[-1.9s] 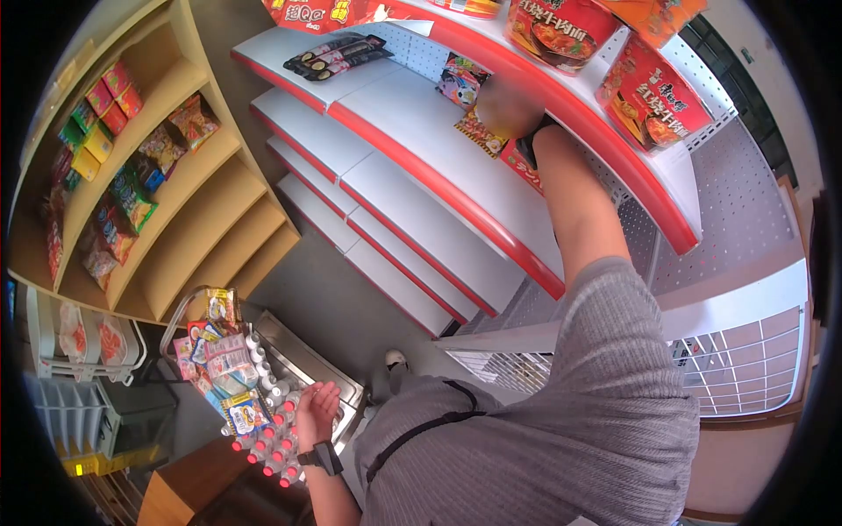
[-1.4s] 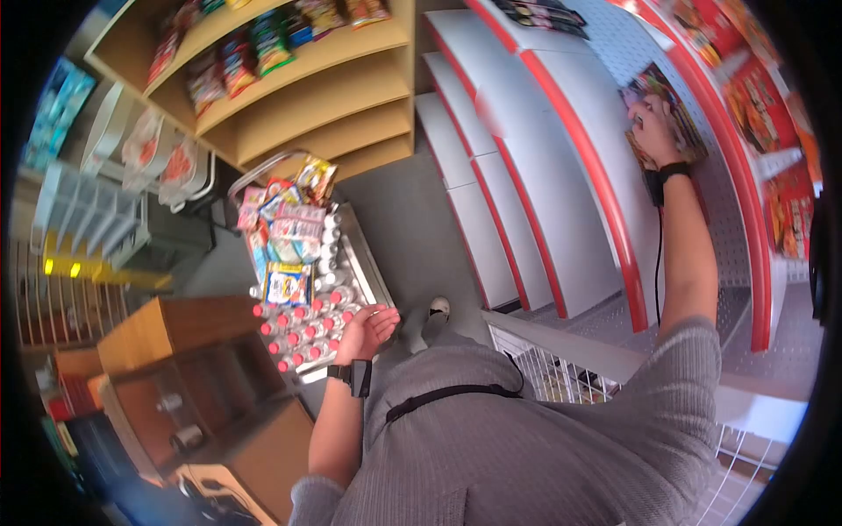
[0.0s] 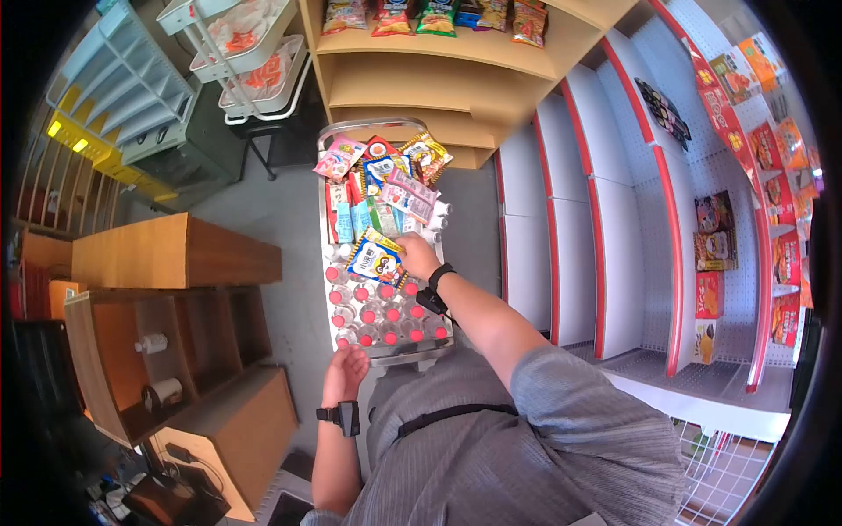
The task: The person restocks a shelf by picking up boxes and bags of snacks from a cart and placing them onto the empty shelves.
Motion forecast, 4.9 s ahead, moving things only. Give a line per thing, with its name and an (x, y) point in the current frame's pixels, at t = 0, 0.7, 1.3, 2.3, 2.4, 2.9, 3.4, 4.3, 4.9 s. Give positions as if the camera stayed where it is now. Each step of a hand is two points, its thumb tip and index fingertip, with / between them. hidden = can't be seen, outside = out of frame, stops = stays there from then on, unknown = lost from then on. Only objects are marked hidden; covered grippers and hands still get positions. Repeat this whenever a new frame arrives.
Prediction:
blue and yellow noodle snack packet: (378, 259) (534, 286) (662, 282) (712, 249) stops
pink candy bag: (409, 196) (409, 196) (409, 196) (409, 196) (409, 196) (409, 196) (409, 196) (410, 196) (478, 194)
left hand: (347, 348)/(355, 348) (499, 302)/(499, 291) (540, 307)/(542, 311) (528, 310)/(529, 314) (530, 310)/(532, 314) (522, 313)/(524, 317) (505, 311)/(508, 316) (409, 210)/(406, 206) (489, 228)/(487, 204)
right hand: (403, 250)/(399, 242) (547, 307)/(542, 288) (658, 296)/(671, 287) (716, 255)/(716, 253) (716, 256)/(717, 253) (700, 249)/(701, 245) (670, 241)/(673, 233) (541, 365)/(538, 366) (554, 339)/(559, 329)

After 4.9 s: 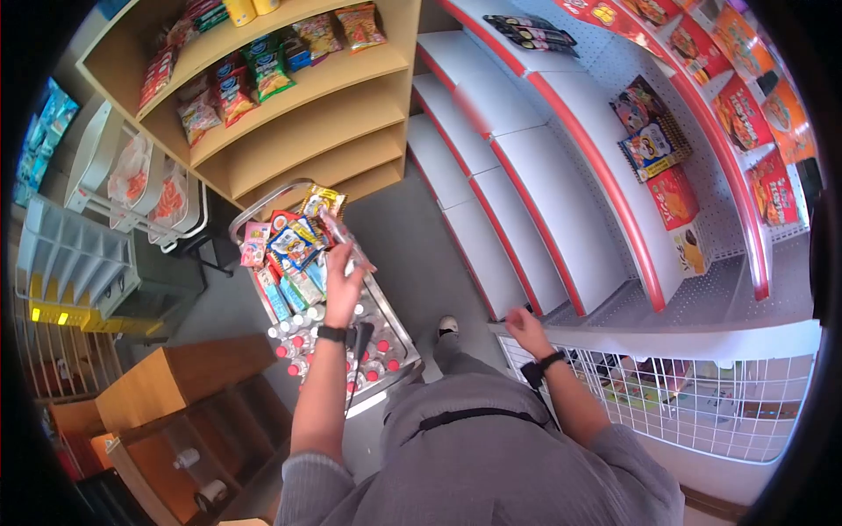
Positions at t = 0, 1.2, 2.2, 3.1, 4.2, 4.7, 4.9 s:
pink candy bag: (342, 239) (514, 277) (562, 202) (630, 106) stops
left hand: (362, 267)/(353, 244) (471, 314)/(470, 297) (461, 291)/(460, 276) (452, 298)/(460, 300) (357, 331)/(366, 330) (293, 251)/(292, 249) (301, 246)/(301, 244)
right hand: (506, 327)/(511, 314) (525, 294)/(529, 265) (573, 181)/(562, 174) (636, 104)/(630, 99) (497, 327)/(498, 329) (512, 364)/(513, 366) (525, 381)/(525, 383)

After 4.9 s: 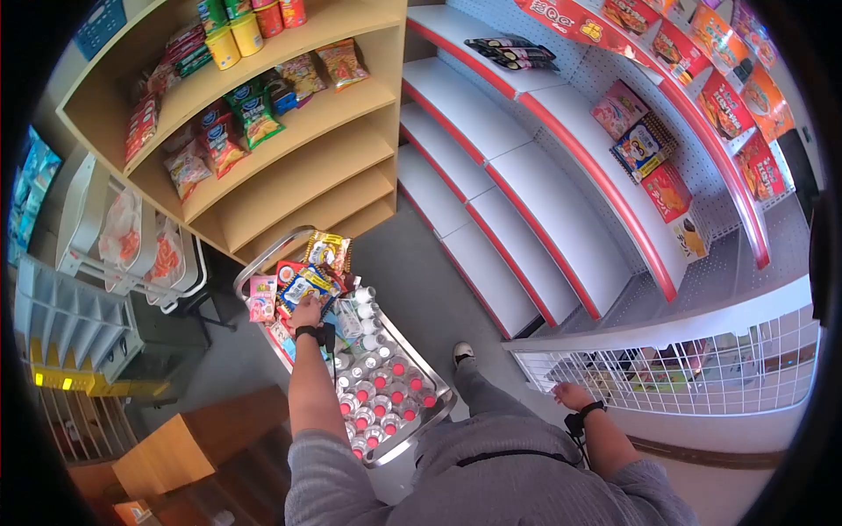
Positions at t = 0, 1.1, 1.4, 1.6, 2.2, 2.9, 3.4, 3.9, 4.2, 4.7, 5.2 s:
blue and yellow noodle snack packet: (309, 287) (448, 370) (481, 354) (547, 268) (629, 151) stops
left hand: (314, 296)/(312, 293) (441, 394)/(422, 380) (458, 379)/(452, 368) (472, 367)/(474, 365) (475, 367)/(481, 365) (481, 363)/(487, 362) (457, 372)/(464, 369) (400, 411)/(407, 408) (376, 416)/(383, 413) stops
right hand: (556, 391)/(556, 393) (480, 358)/(465, 351) (509, 351)/(498, 342) (578, 270)/(571, 259) (648, 164)/(650, 162) (627, 177)/(625, 170) (548, 250)/(545, 240) (516, 346)/(518, 348) (478, 324)/(477, 327) (342, 299)/(335, 297) (316, 294)/(317, 295)

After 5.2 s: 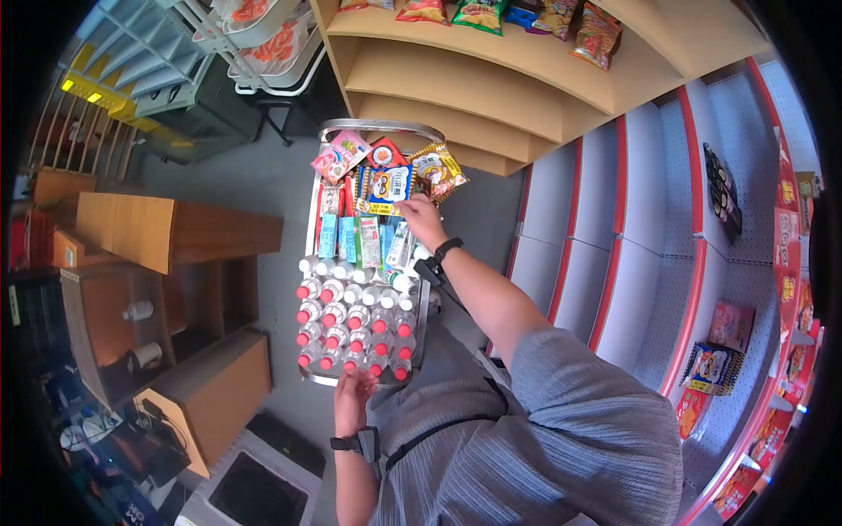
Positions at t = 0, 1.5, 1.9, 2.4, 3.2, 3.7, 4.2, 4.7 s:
blue and yellow noodle snack packet: (384, 188) (573, 427) (696, 409) (702, 387) (701, 377) stops
left hand: (353, 371)/(363, 373) (440, 417)/(449, 419) (441, 419)/(447, 419) (465, 421)/(470, 419) (440, 410)/(451, 412) (379, 334)/(381, 334) (383, 207)/(377, 195) (389, 195)/(381, 186)
right hand: (399, 208)/(398, 208) (558, 442)/(567, 437) (681, 412)/(688, 412) (681, 394)/(695, 390) (492, 398)/(492, 387) (494, 393)/(491, 393) (478, 468)/(475, 468) (470, 482)/(465, 481)

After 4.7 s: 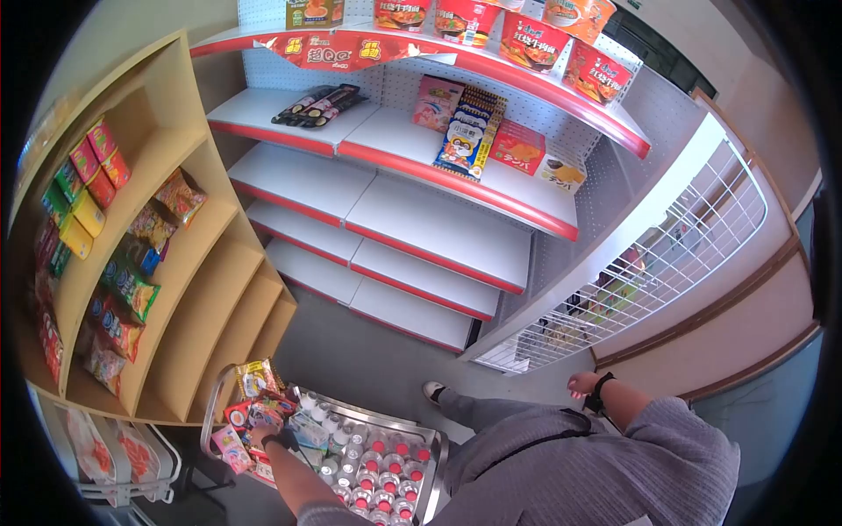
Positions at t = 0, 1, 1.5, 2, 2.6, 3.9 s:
red and black candy bag: (267, 414) (332, 385) (423, 372) (451, 376) (429, 340) (432, 110)
left hand: (268, 424)/(261, 427) (339, 417)/(326, 430) (434, 409)/(408, 403) (460, 401)/(447, 389) (446, 373)/(434, 363) (412, 383)/(414, 374)
right hand: (569, 386)/(568, 390) (490, 373)/(486, 367) (449, 354)/(425, 339) (471, 348)/(450, 340) (450, 322)/(428, 313) (430, 124)/(426, 122)

